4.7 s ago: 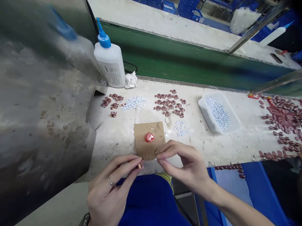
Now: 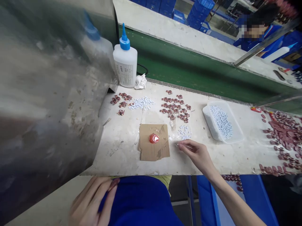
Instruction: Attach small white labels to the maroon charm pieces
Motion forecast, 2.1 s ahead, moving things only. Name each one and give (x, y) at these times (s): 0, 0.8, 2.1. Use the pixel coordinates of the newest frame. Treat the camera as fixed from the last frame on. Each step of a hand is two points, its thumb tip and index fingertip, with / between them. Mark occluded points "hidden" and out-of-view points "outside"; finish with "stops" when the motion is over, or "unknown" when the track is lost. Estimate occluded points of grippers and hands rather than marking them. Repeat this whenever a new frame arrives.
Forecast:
maroon charm piece: (114, 184) (125, 156) (151, 160)
small white label: (177, 145) (159, 139) (151, 161)
left hand: (111, 188)/(116, 183) (130, 156)/(128, 153) (147, 164)/(149, 161)
right hand: (179, 144)/(177, 145) (162, 140)/(160, 140) (158, 165)/(152, 163)

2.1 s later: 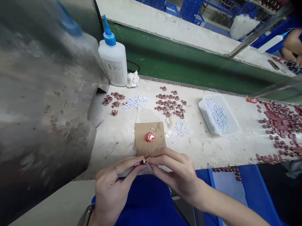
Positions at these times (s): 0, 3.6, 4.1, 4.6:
maroon charm piece: (143, 161) (170, 88) stops
small white label: hidden (155, 136) (155, 157) (148, 163)
right hand: (153, 165)/(147, 164) (160, 138)/(157, 138) (157, 160)/(156, 159) (152, 167)/(148, 167)

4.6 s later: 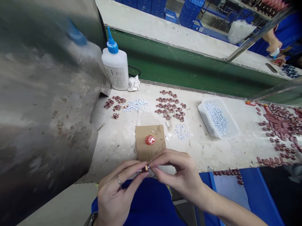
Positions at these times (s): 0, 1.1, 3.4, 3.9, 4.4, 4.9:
maroon charm piece: (145, 169) (179, 101) hidden hidden hidden hidden
maroon charm piece: hidden hidden hidden hidden (123, 181) (130, 161)
right hand: (152, 170)/(149, 170) (180, 100)/(179, 101) (183, 119)/(179, 119) (180, 140)/(178, 142) (179, 142)/(177, 144) (168, 142)/(165, 142)

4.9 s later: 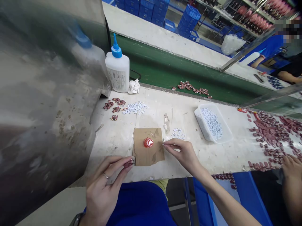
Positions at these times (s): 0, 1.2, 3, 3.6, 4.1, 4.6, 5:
maroon charm piece: (129, 163) (142, 163) (172, 113) stops
maroon charm piece: hidden hidden hidden hidden (122, 170) (129, 159) (133, 159)
small white label: (163, 144) (146, 160) hidden hidden hidden hidden hidden
small white label: hidden hidden hidden hidden (164, 141) (153, 141) (153, 143)
left hand: (126, 166)/(131, 160) (140, 167)/(143, 162) unknown
right hand: (166, 145)/(163, 145) (150, 163)/(147, 163) (176, 139)/(172, 139) (174, 144)/(173, 145) (167, 143)/(166, 145) (157, 143)/(154, 143) (158, 145)/(154, 146)

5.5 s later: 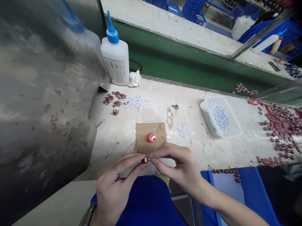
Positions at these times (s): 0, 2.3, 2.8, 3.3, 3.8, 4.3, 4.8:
maroon charm piece: (144, 160) (169, 108) stops
maroon charm piece: hidden hidden hidden (128, 160) (130, 161) (140, 164) (142, 167)
small white label: hidden hidden (156, 137) (154, 138) (162, 138) (155, 158) (147, 164)
right hand: (152, 161)/(148, 162) (175, 134)/(174, 136) (161, 138)/(157, 138) (160, 138)/(155, 139) (163, 140)/(162, 139) (158, 159)/(155, 159) (152, 168)/(147, 166)

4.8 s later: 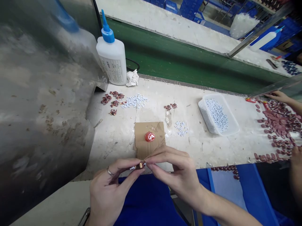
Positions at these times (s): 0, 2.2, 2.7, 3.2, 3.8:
maroon charm piece: (140, 166) (168, 107) stops
small white label: hidden hidden hidden (162, 137) (154, 136)
right hand: (150, 167)/(144, 165) (181, 137)/(176, 134) (183, 149)/(179, 149) (165, 139)/(164, 139) (158, 137)/(153, 138)

